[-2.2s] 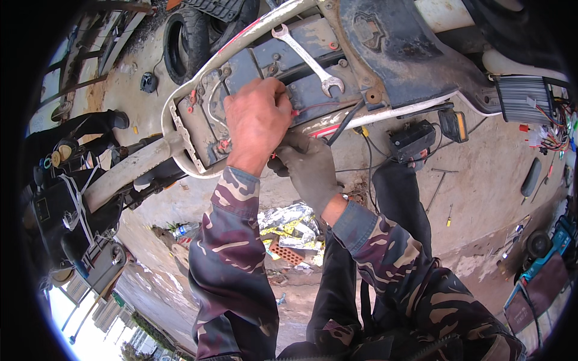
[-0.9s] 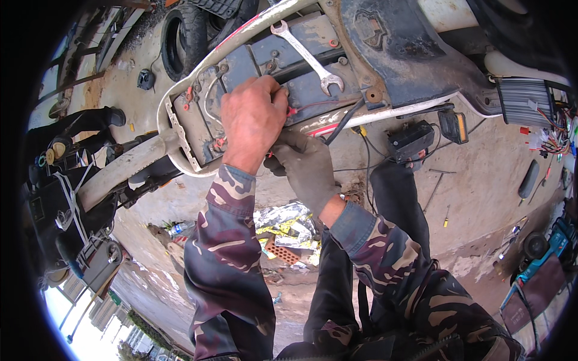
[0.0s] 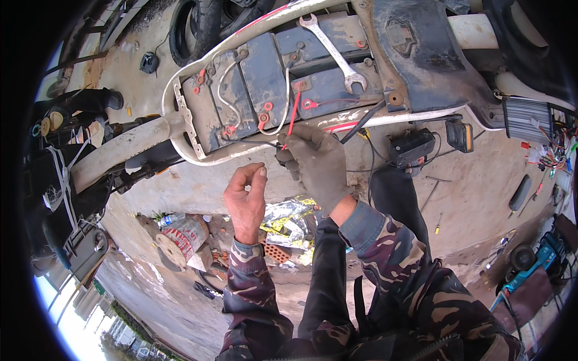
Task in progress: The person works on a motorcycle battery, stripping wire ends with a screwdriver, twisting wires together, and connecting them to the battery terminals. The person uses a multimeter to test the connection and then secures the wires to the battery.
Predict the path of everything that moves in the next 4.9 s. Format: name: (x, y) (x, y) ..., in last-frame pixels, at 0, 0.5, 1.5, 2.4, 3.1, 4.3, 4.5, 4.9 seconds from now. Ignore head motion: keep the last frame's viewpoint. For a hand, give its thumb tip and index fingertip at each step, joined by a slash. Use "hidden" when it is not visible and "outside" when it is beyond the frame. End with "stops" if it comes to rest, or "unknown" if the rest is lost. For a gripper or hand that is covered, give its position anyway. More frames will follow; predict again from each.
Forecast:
yellow-handled screwdriver: hidden hidden hidden hidden (238, 257) (218, 114) (242, 86) (253, 79)
left hand: (261, 171)/(260, 166) (272, 176)/(271, 173) (301, 172)/(295, 173) (270, 263)/(266, 262) (243, 265)/(238, 246) (227, 105)/(222, 96) (252, 78)/(239, 74) (264, 72)/(249, 69)
right hand: (289, 137)/(284, 135) (292, 142)/(290, 137) (305, 184)/(304, 175) unknown

